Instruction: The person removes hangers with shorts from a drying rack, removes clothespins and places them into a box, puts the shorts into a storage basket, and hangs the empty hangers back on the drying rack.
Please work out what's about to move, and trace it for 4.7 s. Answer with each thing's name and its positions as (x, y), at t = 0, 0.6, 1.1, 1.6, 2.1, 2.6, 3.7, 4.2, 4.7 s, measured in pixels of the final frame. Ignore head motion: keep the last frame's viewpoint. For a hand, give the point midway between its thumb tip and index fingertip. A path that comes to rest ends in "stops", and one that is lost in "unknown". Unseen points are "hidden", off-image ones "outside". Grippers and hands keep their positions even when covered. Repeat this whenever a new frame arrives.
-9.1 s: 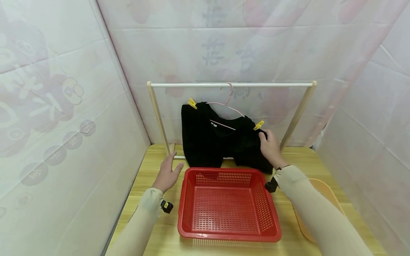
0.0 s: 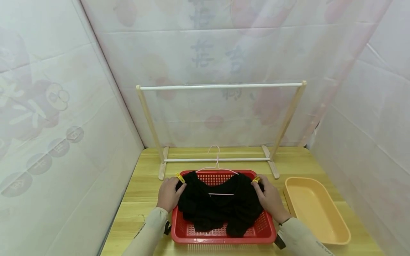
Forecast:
yellow clothespin: (256, 180) (256, 180) (256, 181) (256, 180) (256, 181) (257, 181) (263, 176) (267, 174) (285, 169)
right hand: (260, 182) (263, 182) (263, 183) (262, 183) (265, 185) (266, 184) (273, 176) (279, 173) (293, 169)

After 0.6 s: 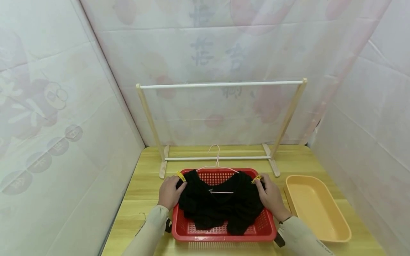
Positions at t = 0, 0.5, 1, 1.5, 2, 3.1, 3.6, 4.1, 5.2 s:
yellow clothespin: (257, 178) (257, 179) (256, 179) (256, 180) (257, 179) (263, 174) (267, 172) (285, 168) (315, 176)
right hand: (263, 180) (263, 182) (263, 182) (265, 183) (267, 182) (273, 174) (280, 171) (294, 168) (321, 177)

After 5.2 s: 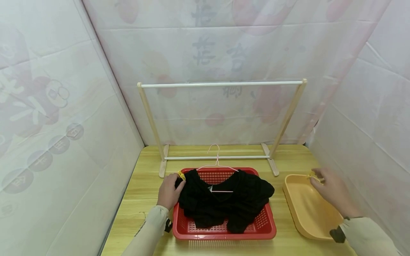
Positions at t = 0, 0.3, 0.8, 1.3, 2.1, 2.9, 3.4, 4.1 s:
yellow clothespin: (313, 176) (313, 182) (309, 189) (306, 195) (301, 202) stops
right hand: (319, 176) (318, 182) (313, 190) (311, 196) (310, 198) (261, 179) stops

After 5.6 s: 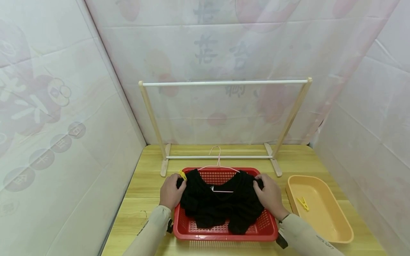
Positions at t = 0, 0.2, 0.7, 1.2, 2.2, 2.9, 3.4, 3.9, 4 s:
right hand: (261, 181) (261, 181) (261, 181) (261, 181) (262, 181) (262, 181) (262, 182) (260, 166) unknown

